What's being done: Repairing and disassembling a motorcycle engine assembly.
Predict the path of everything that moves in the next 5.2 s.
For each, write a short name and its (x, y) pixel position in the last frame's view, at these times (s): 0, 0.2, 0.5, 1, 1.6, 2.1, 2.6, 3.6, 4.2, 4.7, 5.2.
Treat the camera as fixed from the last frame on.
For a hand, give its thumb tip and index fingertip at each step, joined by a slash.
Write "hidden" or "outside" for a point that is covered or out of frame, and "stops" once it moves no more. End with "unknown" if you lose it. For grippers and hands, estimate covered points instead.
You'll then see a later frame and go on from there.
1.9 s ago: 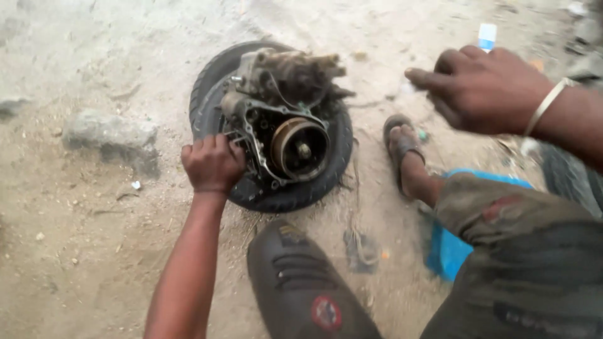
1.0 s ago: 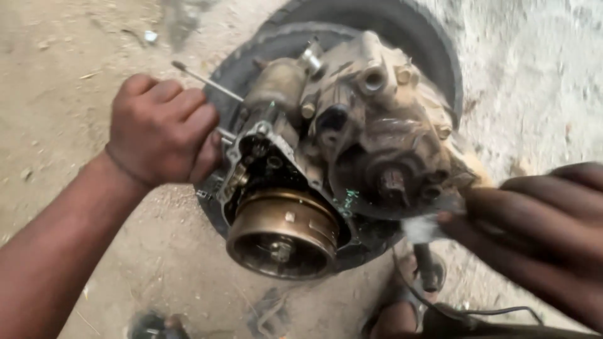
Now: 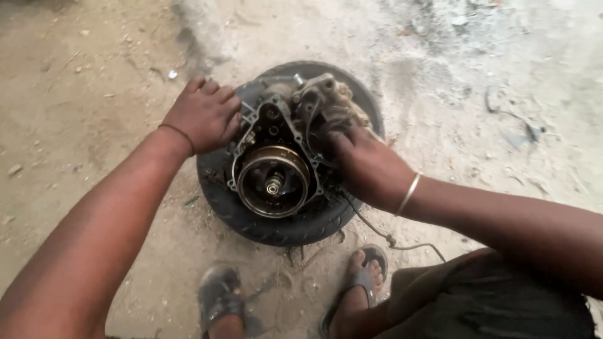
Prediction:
motorcycle engine assembly: (294, 141) (294, 140) (285, 136) (286, 113) (300, 104) (313, 99) (293, 119) (307, 126) (306, 132) (311, 128) (311, 129)
metal scraper blade with orange handle: hidden hidden hidden hidden hidden hidden hidden (339, 100) (340, 102) (352, 104) (348, 106)
left hand: (239, 116)/(227, 108) (235, 118)/(228, 108) (237, 109)/(232, 101) (243, 67)/(248, 82) (259, 76)/(260, 83) (261, 72)/(267, 79) (253, 77)/(253, 82) (287, 96)/(278, 97) (285, 94)/(277, 97) (292, 92)/(280, 99) (293, 94)/(280, 99)
right hand: (352, 160)/(332, 135) (334, 171)/(316, 143) (304, 156)/(302, 138) (286, 146)/(283, 126) (299, 122)/(302, 107) (295, 113)/(301, 103) (342, 135)/(331, 126) (357, 107)/(342, 98) (352, 115)/(339, 98) (360, 110)/(355, 105) (358, 111)/(349, 106)

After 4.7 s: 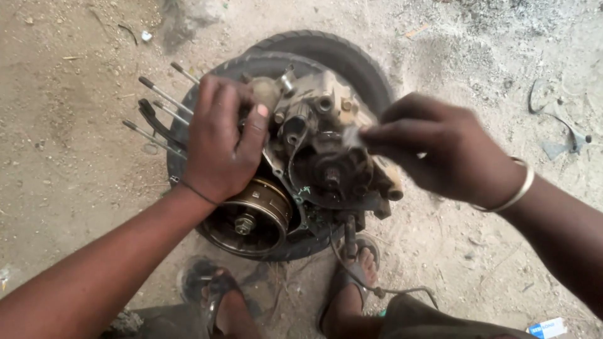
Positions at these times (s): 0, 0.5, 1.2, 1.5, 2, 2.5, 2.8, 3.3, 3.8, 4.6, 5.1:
motorcycle engine assembly: (292, 162) (293, 163) (293, 165) (291, 166) (288, 166) (288, 168) (287, 166) (287, 166) (285, 166) (302, 151) (320, 132)
metal scraper blade with orange handle: (356, 137) (350, 137) (360, 138) (350, 141) (330, 136) (346, 143) (350, 141) (332, 139) (332, 134) (366, 134) (408, 150)
left hand: (262, 109)/(250, 112) (265, 109)/(251, 112) (259, 113)/(250, 115) (259, 113)/(249, 114) (259, 113)/(249, 115) (257, 112)/(248, 115) (258, 111)/(248, 113) (256, 112)/(248, 113) (255, 110)/(246, 113) (253, 114)/(245, 118) (277, 95)/(262, 101)
right hand: (368, 150)/(360, 140) (366, 147)/(351, 138) (373, 146)/(364, 139) (361, 149)/(351, 141) (352, 149)/(338, 138) (357, 150)/(343, 140) (355, 149)/(340, 140) (351, 138)/(334, 136) (346, 138)/(335, 133) (383, 150)/(370, 132) (426, 163)/(406, 152)

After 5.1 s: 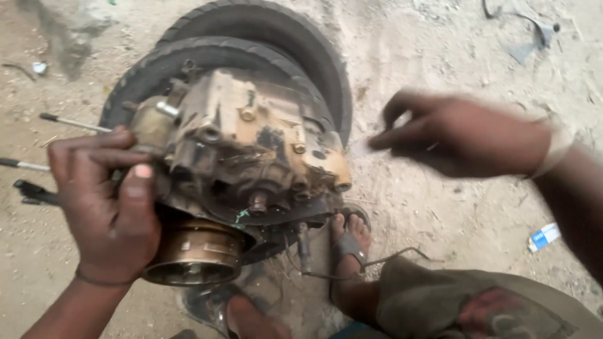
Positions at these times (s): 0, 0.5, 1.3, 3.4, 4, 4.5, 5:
motorcycle engine assembly: (231, 171) (241, 161) (241, 161) (218, 127) (172, 161) (193, 132) (206, 133)
metal scraper blade with orange handle: (364, 147) (359, 153) (340, 130) hidden (324, 119) (321, 105) (319, 138)
left hand: (141, 164)/(138, 165) (143, 151)/(136, 156) (141, 156)/(130, 162) (107, 89)/(113, 96) (36, 90)/(36, 85) (81, 102)/(81, 116) (102, 102)/(103, 107)
right hand: (389, 161)/(362, 149) (371, 167)/(352, 155) (359, 160)/(343, 143) (359, 95)/(354, 78) (342, 136)/(329, 113) (329, 126)/(319, 109) (332, 144)/(320, 132)

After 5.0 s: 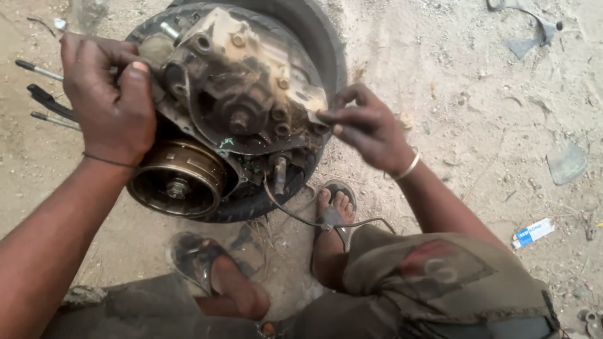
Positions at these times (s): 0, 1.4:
motorcycle engine assembly: (215, 111) (193, 140)
metal scraper blade with orange handle: (318, 117) (316, 160)
left hand: (126, 76)/(127, 81) (125, 95)/(129, 100)
right hand: (329, 122)/(318, 112) (332, 172)/(322, 149)

